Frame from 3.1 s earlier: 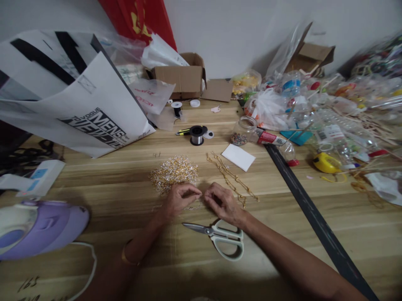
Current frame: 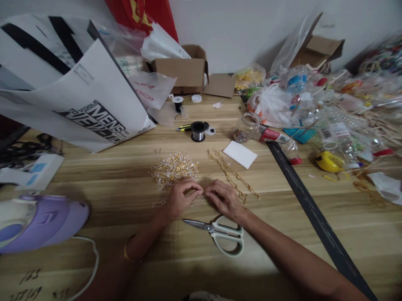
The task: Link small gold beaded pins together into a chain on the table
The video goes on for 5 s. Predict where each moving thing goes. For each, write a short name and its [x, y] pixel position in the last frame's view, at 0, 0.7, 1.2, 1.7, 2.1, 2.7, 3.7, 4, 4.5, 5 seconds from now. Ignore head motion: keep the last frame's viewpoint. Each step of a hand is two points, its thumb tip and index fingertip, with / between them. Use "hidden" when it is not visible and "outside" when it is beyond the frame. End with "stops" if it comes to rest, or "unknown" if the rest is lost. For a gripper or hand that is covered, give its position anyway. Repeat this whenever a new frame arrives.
thin gold beaded chain: [195, 202] [197, 202] [197, 200] [201, 198] stops
left hand: [202, 190]/[202, 194] [202, 190]/[202, 195] [200, 189]/[201, 193] [201, 202]/[199, 203] [200, 199]/[197, 203] [198, 198]/[198, 202] [201, 200]/[204, 200] [201, 199]/[201, 201] stops
right hand: [208, 194]/[206, 196] [208, 193]/[205, 197] [209, 191]/[208, 194] [213, 183]/[213, 186] stops

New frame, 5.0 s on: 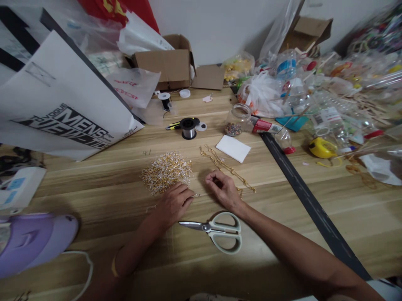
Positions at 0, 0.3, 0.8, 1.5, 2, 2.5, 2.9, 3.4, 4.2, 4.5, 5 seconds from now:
thin gold beaded chain: [195, 196] [195, 197] [193, 198] [185, 205] stops
left hand: [194, 198]/[194, 200] [193, 199]/[195, 200] [191, 195]/[191, 199] [166, 180]/[169, 182] [169, 183]/[172, 185] [170, 181]/[174, 182] [168, 180]/[169, 183] [178, 187]/[182, 188] [180, 188]/[185, 190] stops

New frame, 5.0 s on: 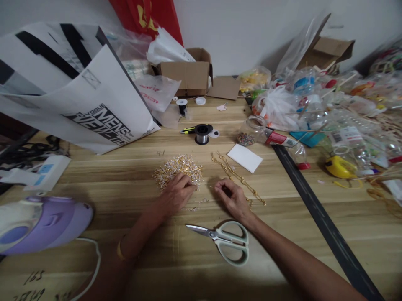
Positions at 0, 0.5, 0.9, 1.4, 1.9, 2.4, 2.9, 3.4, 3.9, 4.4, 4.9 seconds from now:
left hand: [192, 190]/[196, 191] [192, 189]/[193, 190] [192, 190]/[194, 191] [192, 189]/[195, 190] [192, 189]/[196, 190] [193, 189]/[195, 190] [193, 187]/[195, 189] [191, 186]/[195, 187] [192, 186]/[193, 188] [194, 184]/[193, 187] [194, 182]/[192, 186]

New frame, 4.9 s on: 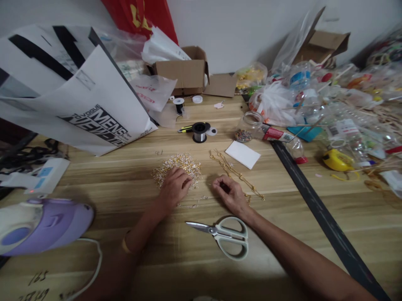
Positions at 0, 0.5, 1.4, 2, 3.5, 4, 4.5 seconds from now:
small gold beaded pin: hidden [184, 173] [188, 184] hidden hidden hidden hidden
left hand: [192, 180]/[191, 184] [184, 172]/[183, 175] [186, 181]/[183, 185] [186, 216]/[186, 222] [194, 183]/[193, 188] stops

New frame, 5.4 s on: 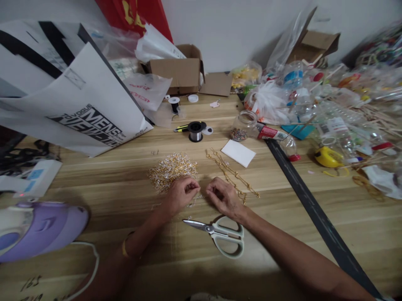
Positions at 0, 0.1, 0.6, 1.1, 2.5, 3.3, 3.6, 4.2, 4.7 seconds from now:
thin gold beaded chain: [191, 204] [191, 204] [194, 202] [193, 203] [199, 200] stops

